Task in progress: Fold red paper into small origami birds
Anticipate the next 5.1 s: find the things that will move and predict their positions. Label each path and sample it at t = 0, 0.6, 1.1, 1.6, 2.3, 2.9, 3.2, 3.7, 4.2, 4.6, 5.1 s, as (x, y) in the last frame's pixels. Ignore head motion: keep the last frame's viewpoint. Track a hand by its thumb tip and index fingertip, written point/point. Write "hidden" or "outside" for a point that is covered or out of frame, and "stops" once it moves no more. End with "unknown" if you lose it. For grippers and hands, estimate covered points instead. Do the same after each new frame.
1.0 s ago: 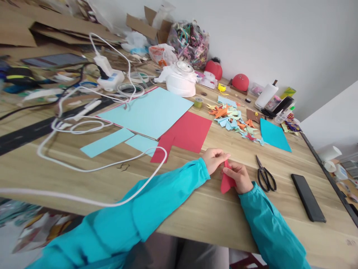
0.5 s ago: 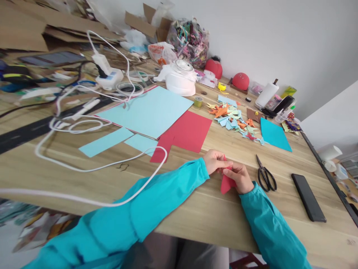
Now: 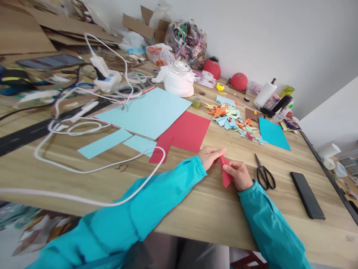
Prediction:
small folded red paper: (226, 172) (226, 161) (225, 154) (228, 156) (226, 158) (223, 159) (224, 161) (227, 164) (223, 158) stops
left hand: (228, 148)/(222, 163) (227, 162)/(224, 157) (224, 152)/(218, 150) (225, 157)/(223, 154) (226, 158)/(227, 159) (224, 161)/(223, 159) (224, 161)/(223, 162) (223, 161)/(222, 162) (223, 159)/(222, 159) (220, 152)/(217, 153) (220, 159)/(225, 158)
right hand: (223, 167)/(224, 172) (226, 163)/(225, 164) (235, 157)/(233, 162) (231, 158)/(229, 159) (230, 160)/(226, 161) (226, 160)/(226, 164) (227, 161)/(225, 164) (225, 165)/(223, 162) (225, 159)/(224, 161) (226, 157)/(226, 164) (230, 157)/(227, 156)

